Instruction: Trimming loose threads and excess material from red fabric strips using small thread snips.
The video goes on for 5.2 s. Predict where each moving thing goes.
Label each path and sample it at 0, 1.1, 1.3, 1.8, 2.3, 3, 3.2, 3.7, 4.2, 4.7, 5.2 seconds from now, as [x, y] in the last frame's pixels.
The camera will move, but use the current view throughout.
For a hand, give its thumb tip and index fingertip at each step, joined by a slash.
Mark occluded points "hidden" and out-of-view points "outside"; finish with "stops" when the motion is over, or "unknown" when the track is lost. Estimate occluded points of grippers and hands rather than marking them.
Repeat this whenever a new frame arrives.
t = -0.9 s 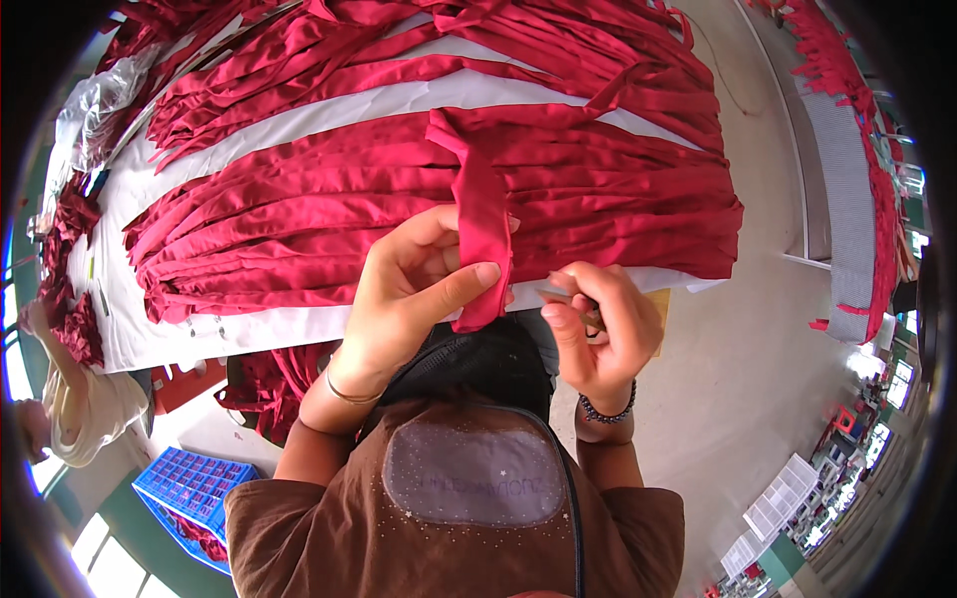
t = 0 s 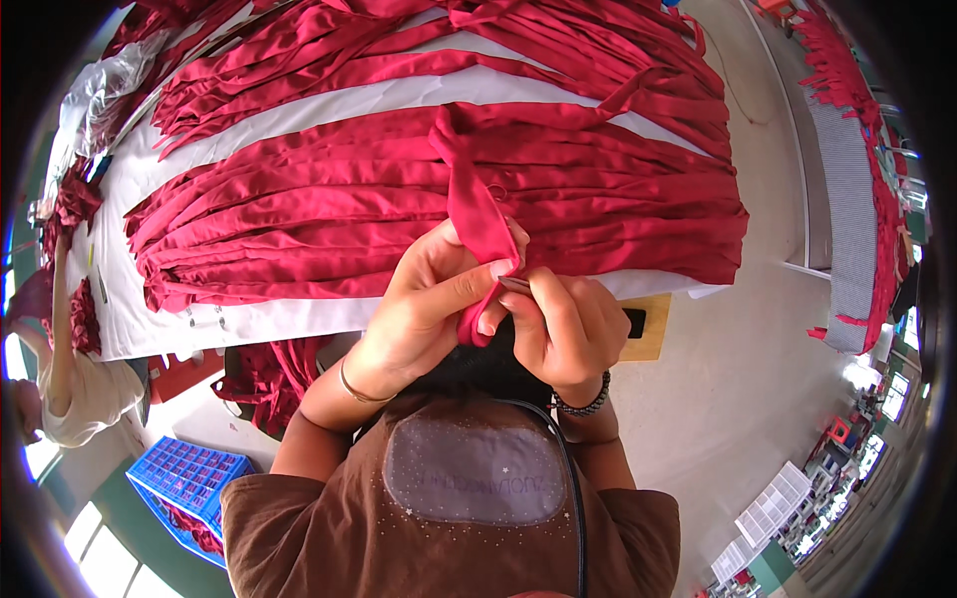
red fabric strip: [478, 221] [484, 233] [485, 234] [489, 236] [493, 239] [494, 238] [493, 238] [493, 237] [495, 232] [469, 232] [487, 237]
small metal thread snips: [529, 290] [546, 307] [549, 310] [568, 310] [556, 306] [551, 306] [550, 306] [553, 316] [551, 308] [549, 304] [547, 299]
left hand: [497, 266]/[512, 240] [488, 299]/[496, 223] [494, 293]/[497, 216] [492, 303]/[503, 225] [495, 302]/[507, 225] [497, 302]/[510, 224] [491, 302]/[510, 226] [500, 295]/[505, 221] [503, 288]/[511, 222] [476, 273]/[472, 222] [484, 288]/[493, 226]
right hand: [502, 291]/[536, 267] [513, 308]/[543, 284] [512, 310]/[545, 288] [525, 308]/[559, 290] [513, 306]/[549, 287] [510, 310]/[544, 295] [508, 310]/[544, 297] [508, 313]/[543, 297] [489, 311]/[524, 284] [500, 351]/[536, 294] [514, 293]/[538, 270]

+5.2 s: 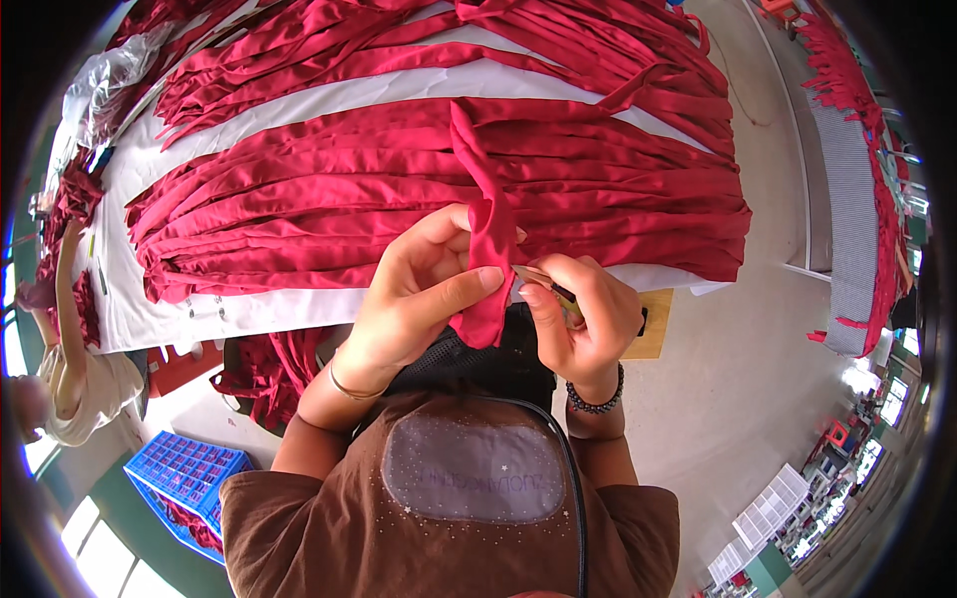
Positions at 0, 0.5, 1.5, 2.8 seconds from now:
small metal thread snips: [552, 289] [556, 297] hidden [539, 317]
left hand: [488, 276]/[497, 214] [493, 277]/[499, 218] [493, 280]/[495, 219] [482, 263]/[487, 230]
right hand: [518, 282]/[543, 259] [517, 287]/[543, 266] [525, 293]/[544, 275] [487, 297]/[512, 294]

